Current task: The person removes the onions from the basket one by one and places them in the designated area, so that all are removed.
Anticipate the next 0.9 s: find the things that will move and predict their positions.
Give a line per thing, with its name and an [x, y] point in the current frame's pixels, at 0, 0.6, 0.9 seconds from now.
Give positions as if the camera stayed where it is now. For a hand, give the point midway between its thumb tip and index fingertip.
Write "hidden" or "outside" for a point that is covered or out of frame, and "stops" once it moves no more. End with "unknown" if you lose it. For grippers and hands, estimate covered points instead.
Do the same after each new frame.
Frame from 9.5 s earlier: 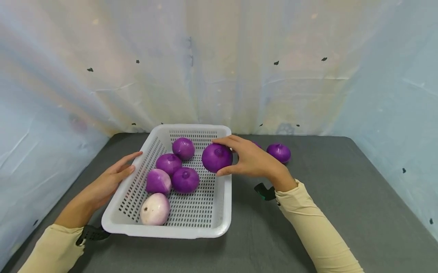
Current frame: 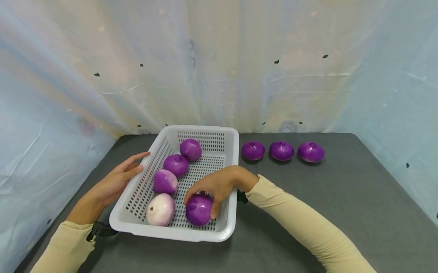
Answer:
purple onion: [200, 209] [198, 184] [203, 185]
right hand: [194, 212] [195, 187] [199, 187]

